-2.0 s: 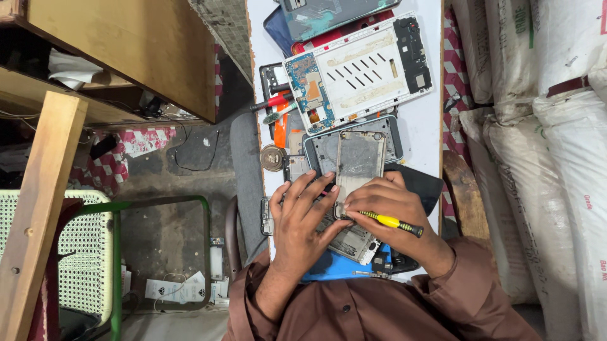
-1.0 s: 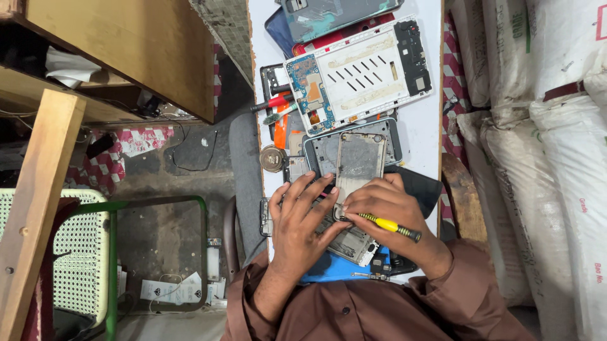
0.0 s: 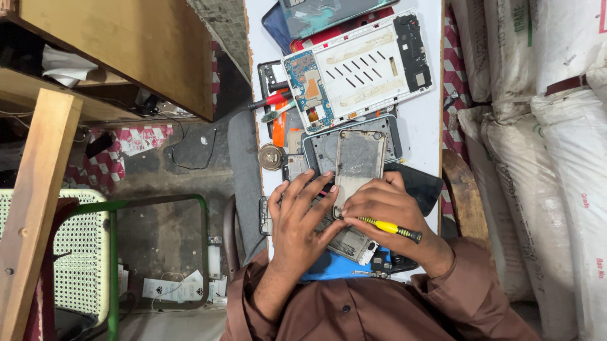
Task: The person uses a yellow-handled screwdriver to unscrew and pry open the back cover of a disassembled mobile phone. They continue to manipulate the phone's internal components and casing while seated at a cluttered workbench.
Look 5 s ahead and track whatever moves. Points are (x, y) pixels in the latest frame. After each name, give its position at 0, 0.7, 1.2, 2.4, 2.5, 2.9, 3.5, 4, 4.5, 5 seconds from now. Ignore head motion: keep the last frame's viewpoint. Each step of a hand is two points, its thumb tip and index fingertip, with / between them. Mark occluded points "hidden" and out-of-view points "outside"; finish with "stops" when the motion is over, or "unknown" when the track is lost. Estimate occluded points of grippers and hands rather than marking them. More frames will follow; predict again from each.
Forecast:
yellow-handled screwdriver: (385, 226) (384, 232) (390, 228) (404, 194) (395, 187) (391, 193) (402, 186) (419, 185) (421, 186) (413, 187)
right hand: (345, 223)/(348, 215) (345, 227)/(349, 219) (349, 222)/(353, 207) (381, 212)/(407, 158) (393, 200)/(395, 163) (387, 207)/(408, 150) (385, 233)/(425, 144) (397, 230)/(439, 147) (400, 228)/(438, 147) (399, 225)/(431, 147)

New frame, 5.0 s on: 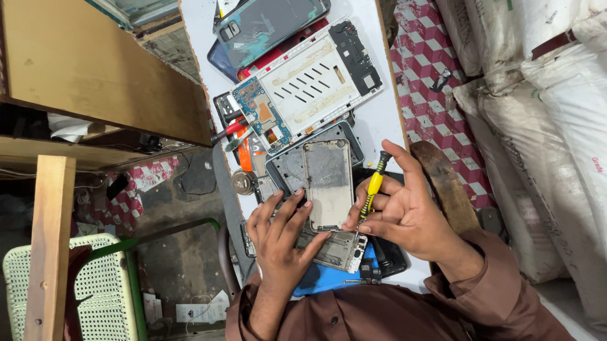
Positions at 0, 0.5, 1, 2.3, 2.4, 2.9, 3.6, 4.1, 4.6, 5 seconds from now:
yellow-handled screwdriver: (374, 187) (378, 185) (367, 223) (356, 236) stops
right hand: (366, 226)/(385, 143) (377, 202)/(387, 141) (355, 236)/(353, 222) (335, 229)/(328, 225) (335, 234)/(327, 229) (334, 236)/(327, 231) (332, 231)/(326, 223) (333, 231)/(326, 224) stops

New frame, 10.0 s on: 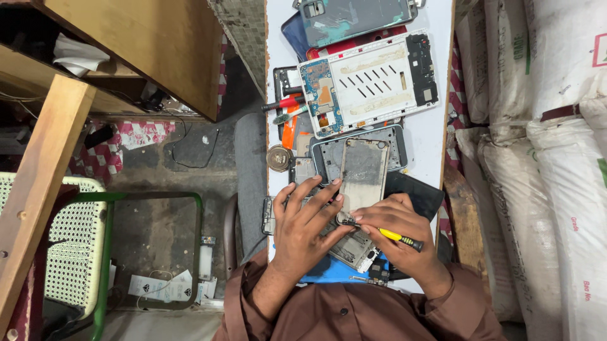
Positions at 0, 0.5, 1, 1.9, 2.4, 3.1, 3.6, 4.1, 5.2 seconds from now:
yellow-handled screwdriver: (389, 234) (390, 234) (388, 233) (414, 285) (399, 258) (378, 230) (402, 232) (413, 233) (433, 210)
phone back cover with grey inside: (363, 183) (364, 183) (362, 181) (391, 236) (379, 213) (349, 186) (353, 187) (352, 187) (368, 188)
left hand: (350, 230)/(340, 201) (350, 230)/(340, 201) (350, 229)/(339, 200) (377, 280)/(370, 251) (361, 251)/(356, 222) (338, 233)/(326, 204) (340, 233)/(330, 201) (340, 233)/(319, 191) (358, 219)/(340, 177)
right hand: (364, 228)/(361, 220) (364, 227)/(361, 220) (363, 227)/(359, 219) (394, 280)/(389, 270) (379, 258)/(373, 249) (357, 238)/(352, 232) (375, 232)/(378, 209) (387, 244)/(387, 208) (390, 206)/(407, 190)

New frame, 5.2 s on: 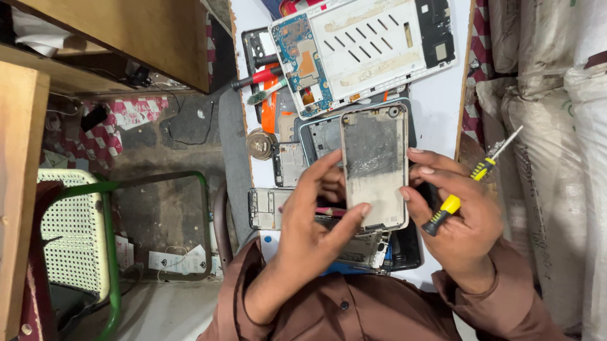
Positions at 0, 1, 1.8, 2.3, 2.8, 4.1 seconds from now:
yellow-handled screwdriver: (460, 192) (563, 170) (589, 156) hidden hidden (411, 243)
phone back cover with grey inside: (376, 168) (530, 53) (591, 66) hidden hidden (372, 193)
left hand: (365, 207)/(340, 156) (531, 76)/(514, 44) (549, 131)/(546, 65) (534, 205)/(529, 192) (528, 174)/(525, 150) (336, 162)/(387, 143)
right hand: (404, 188)/(425, 168) (527, 152)/(554, 121) (533, 149)/(581, 105) (496, 144)/(507, 100) (496, 172)/(482, 137) (374, 231)/(382, 222)

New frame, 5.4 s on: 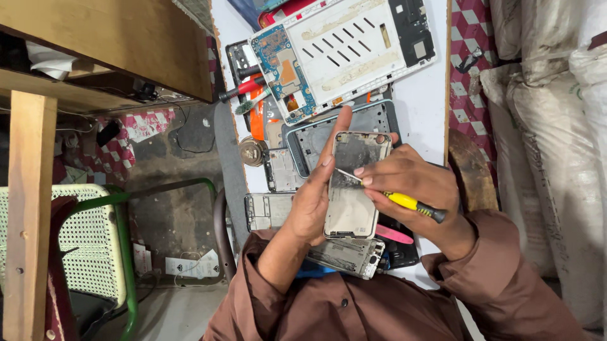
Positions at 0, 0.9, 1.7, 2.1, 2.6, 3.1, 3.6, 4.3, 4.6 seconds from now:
yellow-handled screwdriver: (397, 198) (394, 193) (393, 206) (388, 216) (378, 225) (381, 229) (387, 217) (376, 222) (374, 225)
left hand: (331, 157)/(350, 110) (316, 154)/(370, 120) (322, 167)/(361, 136) (326, 182)/(362, 139) (323, 190)/(355, 140) (328, 201)/(347, 142) (315, 198)/(345, 144) (308, 196)/(342, 144) (309, 195)/(341, 145)
right hand: (364, 197)/(368, 188) (370, 181)/(374, 169) (368, 189)/(373, 180) (365, 195)/(371, 186) (360, 204)/(365, 197) (356, 205)/(363, 200) (360, 197)/(367, 191) (351, 206)/(355, 201) (349, 206)/(353, 201)

